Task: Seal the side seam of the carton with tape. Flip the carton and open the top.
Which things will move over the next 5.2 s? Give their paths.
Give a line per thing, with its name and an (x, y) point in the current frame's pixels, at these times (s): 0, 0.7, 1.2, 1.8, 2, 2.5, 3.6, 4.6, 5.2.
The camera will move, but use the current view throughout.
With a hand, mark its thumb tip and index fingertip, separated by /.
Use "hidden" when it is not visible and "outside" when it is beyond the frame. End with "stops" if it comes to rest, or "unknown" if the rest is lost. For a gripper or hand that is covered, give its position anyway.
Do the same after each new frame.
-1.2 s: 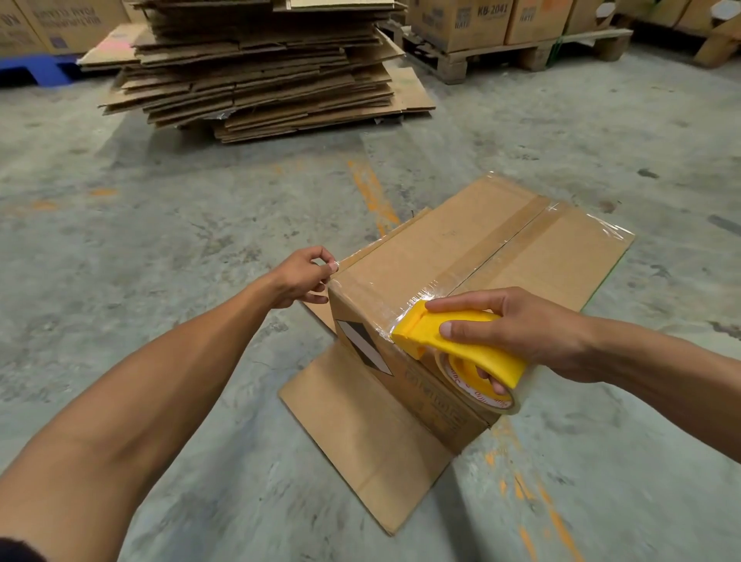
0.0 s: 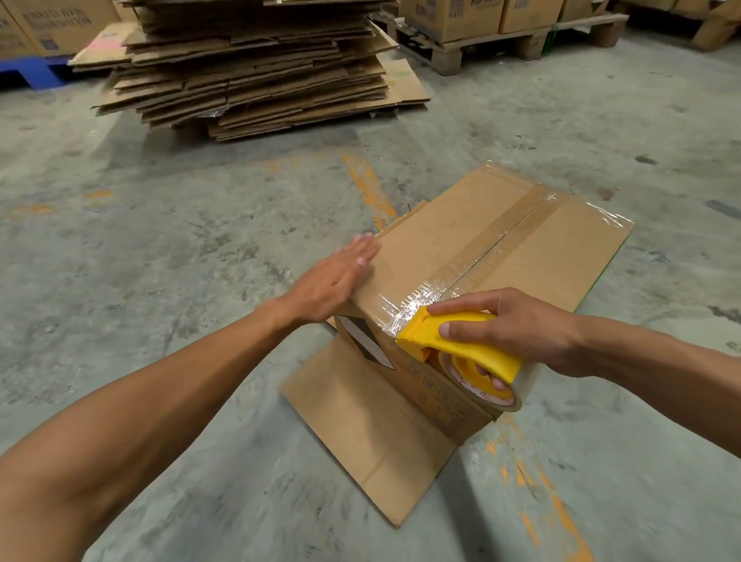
brown cardboard carton with green stripe: (469, 284) (471, 319) (478, 317) (486, 321) (486, 321) (479, 307) (409, 291) (365, 224) (354, 245)
yellow tape dispenser with tape roll: (468, 351) (619, 475) (682, 486) (638, 501) outside (617, 511) (414, 487) stops
left hand: (364, 257)/(379, 240) (412, 318)/(427, 282) (414, 321)/(427, 282) (417, 323)/(430, 283) (427, 323)/(429, 278) (468, 400)/(495, 354) (285, 314)/(261, 280) (207, 227)/(190, 203) (184, 267)/(184, 266)
right hand: (438, 328)/(421, 307) (578, 427)/(544, 397) (626, 426)/(574, 386) (572, 432)/(546, 414) (603, 522)/(586, 505) (547, 470)/(526, 453) (380, 380)/(367, 374) (466, 198)/(505, 155) (520, 195)/(514, 198)

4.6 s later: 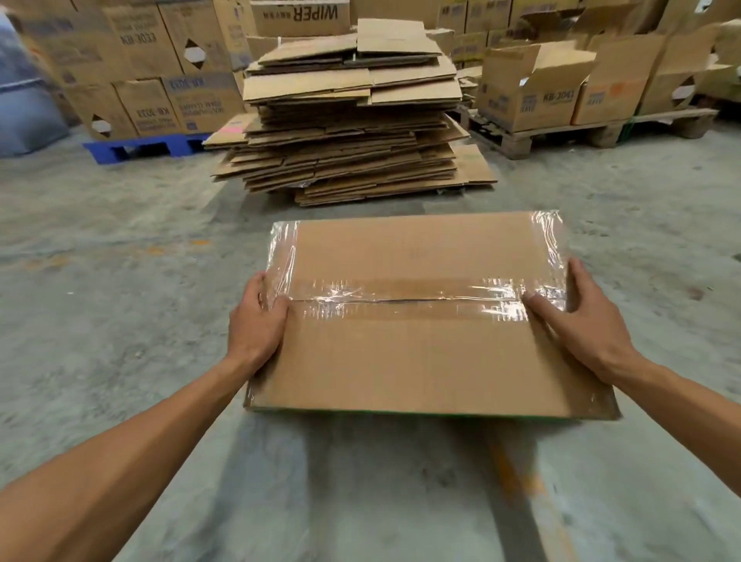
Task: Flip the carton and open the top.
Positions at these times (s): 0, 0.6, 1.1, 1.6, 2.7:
brown cardboard carton with green stripe: (423, 315) (413, 332) (417, 331) (409, 318) (383, 311)
left hand: (283, 292)/(273, 269) (259, 327)/(257, 323) (261, 305)/(264, 297) (282, 286)/(272, 277) (277, 385)/(225, 327)
right hand: (526, 293)/(570, 254) (584, 299)/(578, 297) (576, 295)/(561, 280) (533, 277)/(537, 256) (483, 369)/(519, 293)

